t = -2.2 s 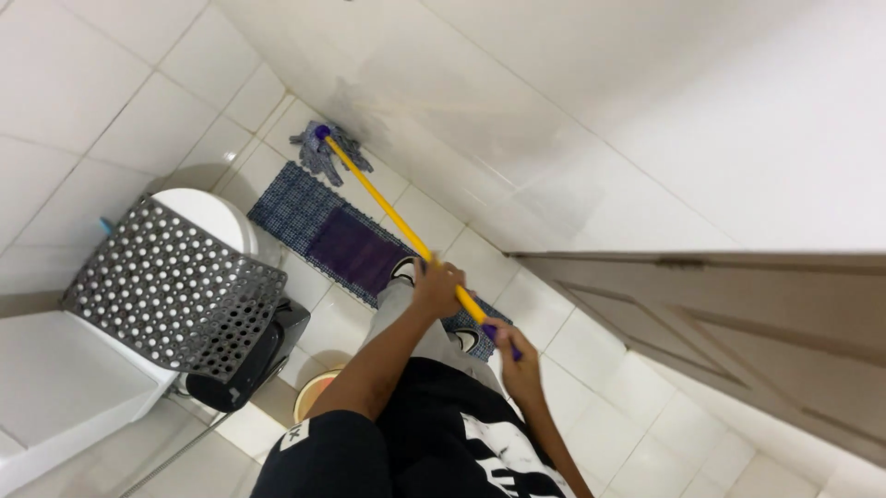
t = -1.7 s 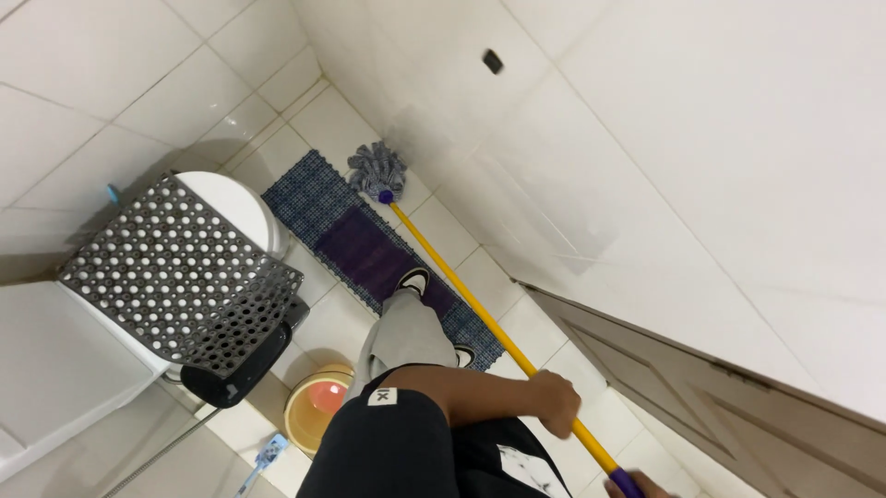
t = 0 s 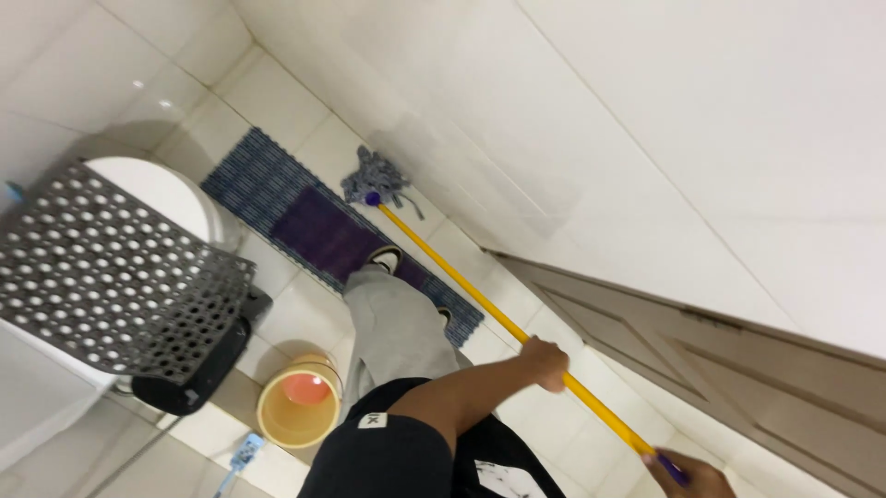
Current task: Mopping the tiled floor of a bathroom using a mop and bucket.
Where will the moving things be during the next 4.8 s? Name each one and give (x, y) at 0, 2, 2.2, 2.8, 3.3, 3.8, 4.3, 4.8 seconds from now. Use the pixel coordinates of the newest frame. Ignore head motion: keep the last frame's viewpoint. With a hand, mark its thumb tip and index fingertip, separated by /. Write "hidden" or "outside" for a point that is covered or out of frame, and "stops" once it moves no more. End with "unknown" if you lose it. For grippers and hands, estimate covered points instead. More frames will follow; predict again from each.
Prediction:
yellow-handled string mop: (467, 286) outside outside outside outside outside outside outside
left hand: (552, 385)/(549, 375) (529, 447)/(531, 452) (588, 495)/(588, 491) (586, 426)/(564, 403) outside (628, 429)/(604, 404) (641, 481)/(616, 455) outside
right hand: (630, 446)/(641, 444) outside outside outside outside (677, 464)/(623, 437) (648, 457)/(625, 440) outside

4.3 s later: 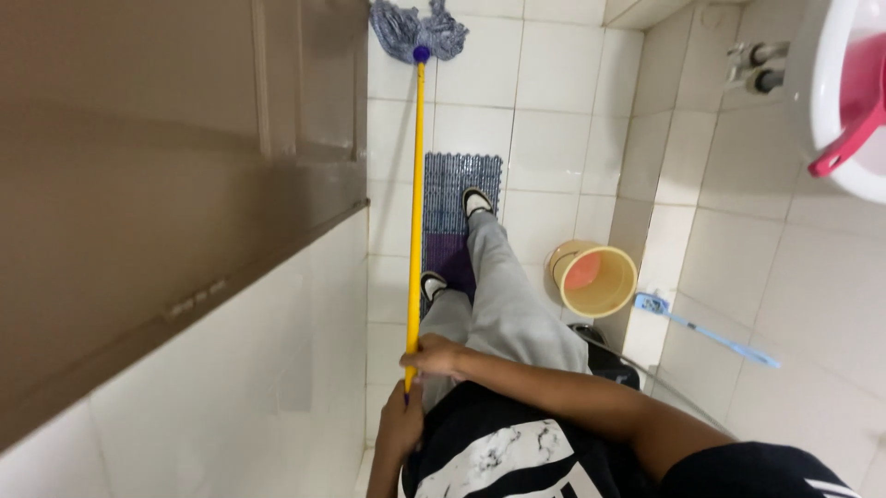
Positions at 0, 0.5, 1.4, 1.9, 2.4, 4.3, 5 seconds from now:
yellow-handled string mop: (418, 194) (419, 64) (459, 190) (442, 41) outside (428, 1) outside
left hand: (418, 374)/(421, 390) (441, 202)/(452, 219) (462, 356)/(471, 366) (466, 229)/(489, 247) (448, 124)/(444, 127) unknown
right hand: (400, 364)/(409, 368) (441, 200)/(439, 195) (450, 345)/(449, 335) (450, 215)/(455, 211) (408, 91)/(405, 95) (469, 152)/(466, 155) outside/(469, 3)

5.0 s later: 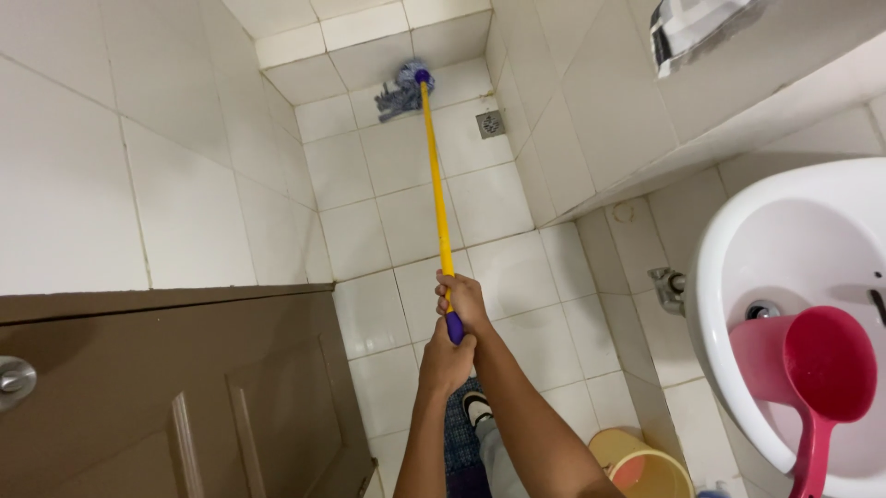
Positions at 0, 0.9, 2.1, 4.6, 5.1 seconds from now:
yellow-handled string mop: (436, 183) (467, 198) (454, 315) (512, 314) (535, 363)
left hand: (468, 338)/(458, 325) (477, 386)/(472, 362) (529, 436)/(531, 433) unknown
right hand: (439, 275)/(435, 277) (456, 317)/(459, 314) (524, 485)/(528, 456) (559, 460)/(554, 447) unknown

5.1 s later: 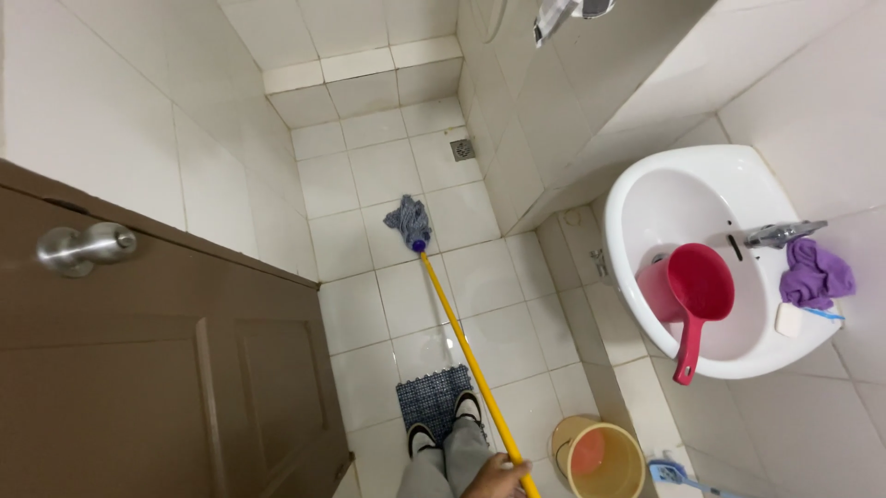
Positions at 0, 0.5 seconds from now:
yellow-handled string mop: (462, 343) (408, 267)
left hand: (525, 452)/(520, 455) (469, 373)/(438, 355)

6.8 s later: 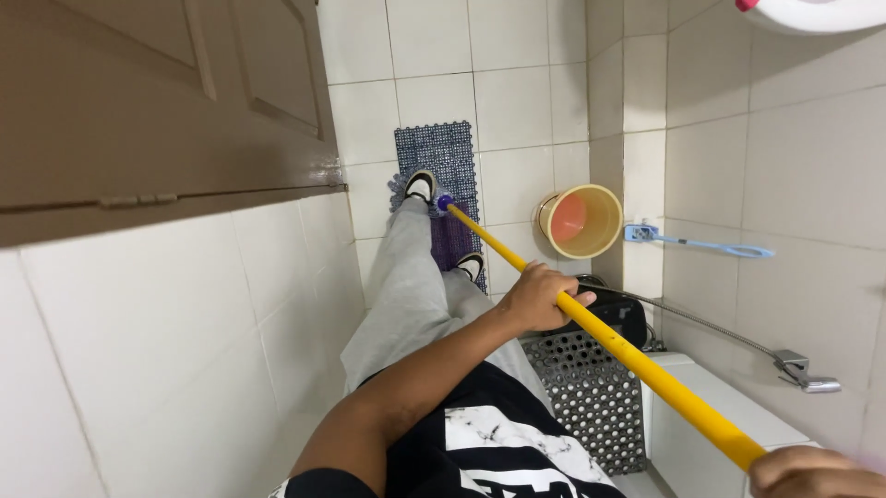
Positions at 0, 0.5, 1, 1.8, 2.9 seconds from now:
yellow-handled string mop: (515, 261) (494, 233) (493, 226) (491, 202) (480, 207)
left hand: (588, 296)/(562, 300) (551, 258)/(519, 270) (553, 264)/(520, 271) (545, 249)/(514, 255) (545, 256)/(515, 262)

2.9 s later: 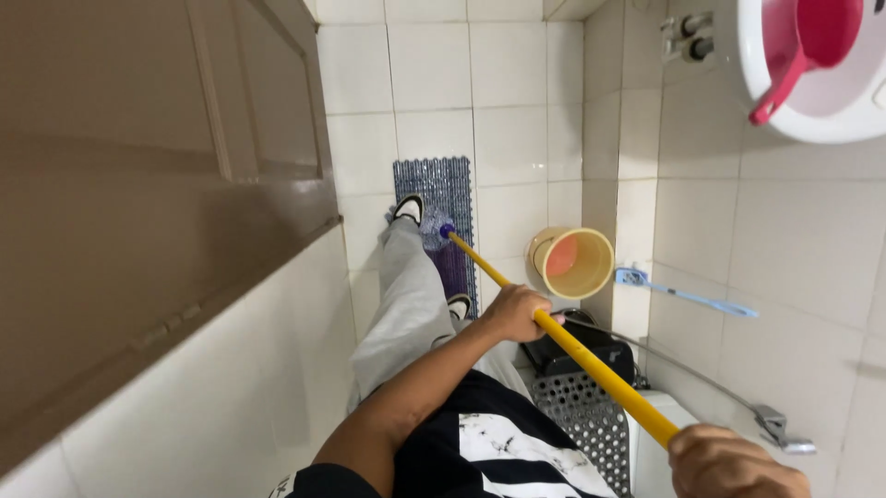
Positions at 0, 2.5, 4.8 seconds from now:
yellow-handled string mop: (507, 286) (528, 213) (540, 197)
left hand: (562, 322)/(531, 324) (483, 294)/(482, 291) unknown
right hand: outside (558, 377)/(553, 395) (598, 361)/(593, 372)

